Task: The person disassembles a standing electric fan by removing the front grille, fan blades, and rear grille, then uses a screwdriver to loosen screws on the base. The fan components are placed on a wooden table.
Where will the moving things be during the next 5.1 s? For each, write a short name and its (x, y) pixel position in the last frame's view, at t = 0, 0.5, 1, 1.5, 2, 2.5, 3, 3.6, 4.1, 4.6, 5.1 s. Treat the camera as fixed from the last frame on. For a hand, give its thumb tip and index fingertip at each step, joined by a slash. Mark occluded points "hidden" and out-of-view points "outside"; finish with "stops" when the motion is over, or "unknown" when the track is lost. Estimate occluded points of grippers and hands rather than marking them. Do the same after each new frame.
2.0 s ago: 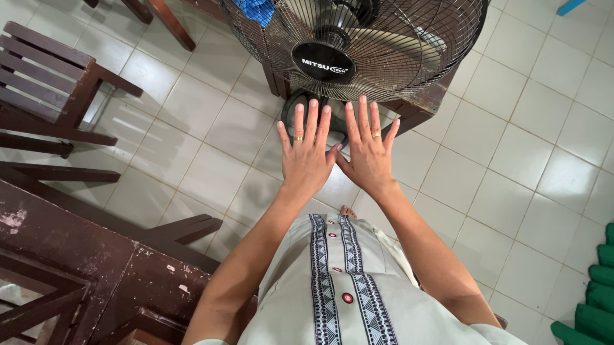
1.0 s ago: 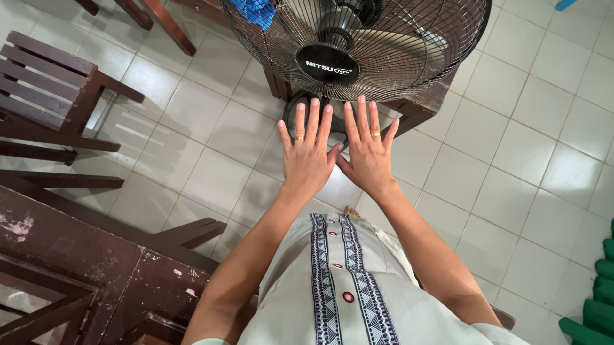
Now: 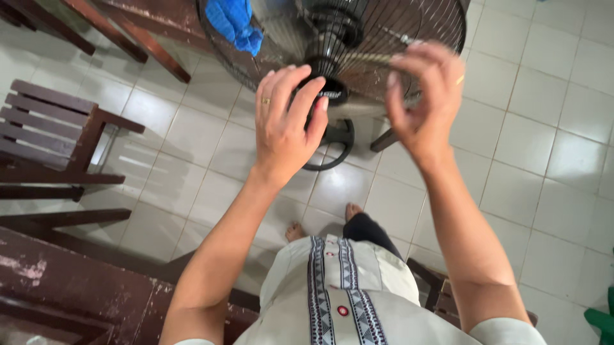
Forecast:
black standing fan with rear grille: (336, 27) (347, 9) (331, 11) (305, 12) (300, 12) (301, 11) (317, 27) (324, 27) (324, 29) (317, 28) (304, 46)
front wire grille with logo badge: (324, 93) (344, 58) (326, 55) (267, 55) (253, 51) (257, 50) (294, 89) (296, 88) (295, 90) (295, 86) (290, 108)
gray three-blade fan propeller: (327, 56) (316, 52) (305, 49) (295, 46) (289, 46) (291, 45) (309, 65) (314, 64) (312, 65) (309, 61) (297, 78)
small black blade cap: hidden hidden hidden (293, 61) (287, 62) (289, 61) (307, 78) (313, 77) (310, 78) (307, 75) (295, 91)
left hand: (321, 101)/(318, 81) outside outside outside outside outside (206, 77)/(217, 68) (216, 61)/(223, 55) (208, 63)/(212, 68) (227, 81)/(249, 82) (223, 94)/(252, 89)
right hand: (397, 77)/(398, 63) outside outside outside outside outside outside outside outside outside (377, 98)/(362, 104)

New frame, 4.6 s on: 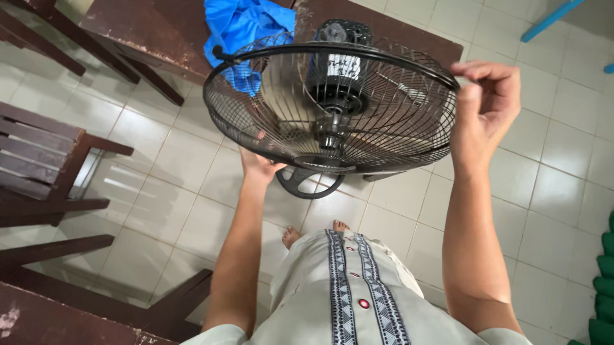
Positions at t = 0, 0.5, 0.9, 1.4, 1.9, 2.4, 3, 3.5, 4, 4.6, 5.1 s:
black standing fan with rear grille: (338, 96) (321, 99) (325, 102) (325, 100) (324, 100) (316, 99) (320, 99) (323, 103) (322, 106) (335, 118) (335, 118)
front wire grille with logo badge: (323, 163) (306, 164) (310, 168) (309, 167) (306, 166) (287, 158) (275, 158) (294, 166) (307, 170) (316, 175) (310, 215)
gray three-blade fan propeller: (331, 129) (313, 131) (318, 135) (318, 134) (316, 132) (302, 129) (303, 131) (312, 135) (316, 139) (327, 149) (327, 149)
small black blade cap: (329, 142) (311, 142) (315, 146) (316, 146) (314, 144) (299, 140) (299, 143) (309, 147) (315, 151) (326, 162) (326, 162)
left hand: (243, 134)/(264, 132) (238, 145)/(266, 138) (292, 161)/(298, 157) (305, 161)/(307, 156) (296, 161)/(301, 158) (188, 121)/(199, 106) (181, 110)/(205, 98) (187, 132)/(206, 124) (193, 142)/(200, 132) (194, 146)/(211, 134) (194, 167)/(212, 167)
right hand: (472, 84)/(471, 80) (389, 151)/(373, 155) (454, 139)/(424, 125) (461, 134)/(459, 116) (458, 136)/(424, 117) (412, 163)/(402, 164) (415, 157)/(398, 150) (416, 164)/(408, 162) (418, 158)/(413, 162) (445, 130)/(451, 110) (437, 214)/(429, 204)

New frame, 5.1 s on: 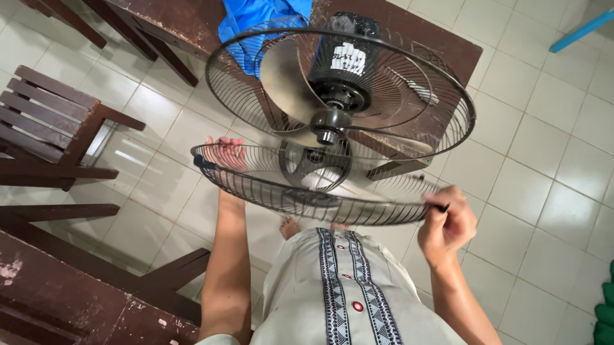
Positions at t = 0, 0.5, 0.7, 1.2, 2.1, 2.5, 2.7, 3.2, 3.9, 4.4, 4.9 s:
black standing fan with rear grille: (340, 93) (340, 93) (340, 93) (340, 93) (274, 65) (276, 48) (309, 77) (337, 86) (448, 47) (429, 114) (393, 92)
front wire grille with logo badge: (312, 197) (264, 204) (244, 199) (132, 109) (206, 8) stops
gray three-blade fan propeller: (330, 123) (330, 123) (330, 123) (330, 123) (281, 110) (280, 96) (303, 115) (330, 123) (430, 84) (454, 106) (408, 106)
small black blade cap: (327, 136) (327, 136) (327, 136) (327, 136) (278, 122) (275, 105) (300, 127) (326, 136) (427, 97) (462, 106) (414, 107)
left hand: (207, 140)/(224, 142) (152, 159)/(180, 162) (143, 192)/(142, 171) (68, 146)/(35, 138) (210, 51)/(217, 55) (167, 52)/(213, 41) (174, 69)/(207, 52) (181, 79)/(201, 63) (320, 166)/(315, 166) (254, 115)/(248, 113) (243, 59)/(241, 55)
right hand: (438, 205)/(431, 195) (342, 242)/(343, 229) (328, 220)/(323, 216) (329, 191)/(327, 184) (360, 77)/(380, 74) (315, 23)/outside (325, 34)/outside (372, 12)/outside (565, 43)/(571, 51) (533, 105)/(513, 121) (473, 128)/(454, 135)

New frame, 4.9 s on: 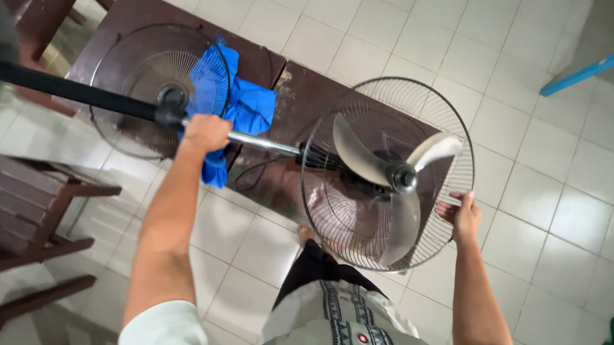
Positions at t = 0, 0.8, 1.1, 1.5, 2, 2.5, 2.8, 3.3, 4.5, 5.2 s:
black standing fan with rear grille: (384, 172) (361, 175) (361, 167) (361, 167) (415, 168) stops
gray three-blade fan propeller: (401, 176) (368, 193) (360, 186) (366, 178) (372, 182) (367, 183) (363, 184) (352, 187) (363, 171) (375, 172)
small black blade cap: (407, 178) (370, 197) (361, 189) (365, 180) (374, 181) (374, 179) (370, 180) (358, 188) (369, 167) (388, 173)
left hand: (225, 140)/(222, 135) (229, 138)/(229, 131) (233, 121)/(234, 109) (368, 194)/(371, 177) (380, 188)/(377, 179) (384, 186)/(380, 180) (380, 188)/(377, 182) (361, 199)/(364, 191) (372, 183)/(376, 170) (390, 187)/(399, 172)
right hand: (470, 194)/(451, 197) (447, 216)/(429, 215) (440, 210)/(423, 209) (435, 205)/(417, 205) (425, 209)/(435, 199) (387, 210)/(385, 215) (383, 210)/(384, 218) (386, 193)/(387, 195) (390, 190)/(390, 195) (395, 185)/(385, 183)

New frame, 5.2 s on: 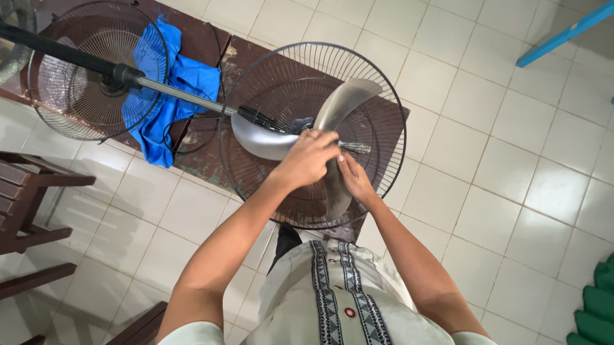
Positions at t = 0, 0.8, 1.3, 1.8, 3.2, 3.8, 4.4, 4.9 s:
gray three-blade fan propeller: (323, 145) (323, 145) (321, 145) (319, 145) (317, 144) (316, 147) (325, 150) (309, 159)
small black blade cap: (326, 145) (326, 147) (324, 145) (321, 148) (321, 147) (263, 159) (183, 144) (223, 168)
left hand: (326, 159)/(333, 143) (327, 160)/(330, 143) (327, 158)/(322, 139) (321, 159)/(330, 154) (319, 156)/(328, 132) (272, 165)/(269, 145) (180, 136)/(184, 132) (233, 175)/(227, 162)
right hand: (340, 157)/(333, 156) (341, 157)/(335, 151) (339, 156)/(333, 151) (337, 158)/(331, 153) (336, 154)/(329, 148) (330, 142)/(326, 135) (329, 156)/(338, 128) (309, 181)/(319, 142)

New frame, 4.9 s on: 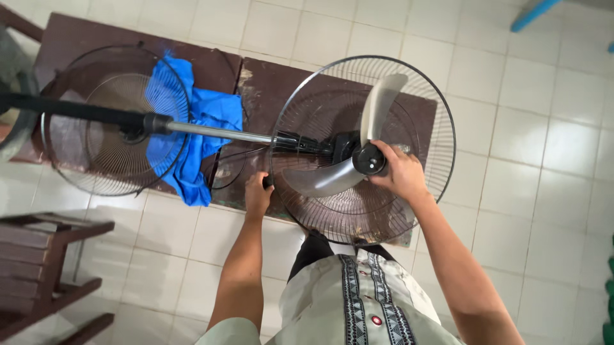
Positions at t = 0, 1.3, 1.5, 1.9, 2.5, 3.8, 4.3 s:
black standing fan with rear grille: (353, 149) (353, 149) (353, 149) (353, 149) (353, 149) (361, 156) (363, 157)
gray three-blade fan propeller: (369, 159) (282, 157) (186, 188) (184, 192) (222, 143) (245, 135) (245, 135)
small black blade cap: (267, 180) (289, 188) (295, 191) (295, 191) (295, 191) hidden hidden
left hand: (274, 185)/(266, 174) (280, 199)/(253, 170) (221, 220)/(181, 215) (217, 214)/(183, 213) (238, 180)/(211, 160) (276, 174)/(273, 166) (279, 165)/(275, 156)
right hand: (369, 180)/(375, 140) (344, 171)/(354, 103) (355, 167)/(365, 119) (352, 189)/(356, 154) (362, 193)/(369, 171) (439, 168)/(441, 153) (436, 173)/(439, 163)

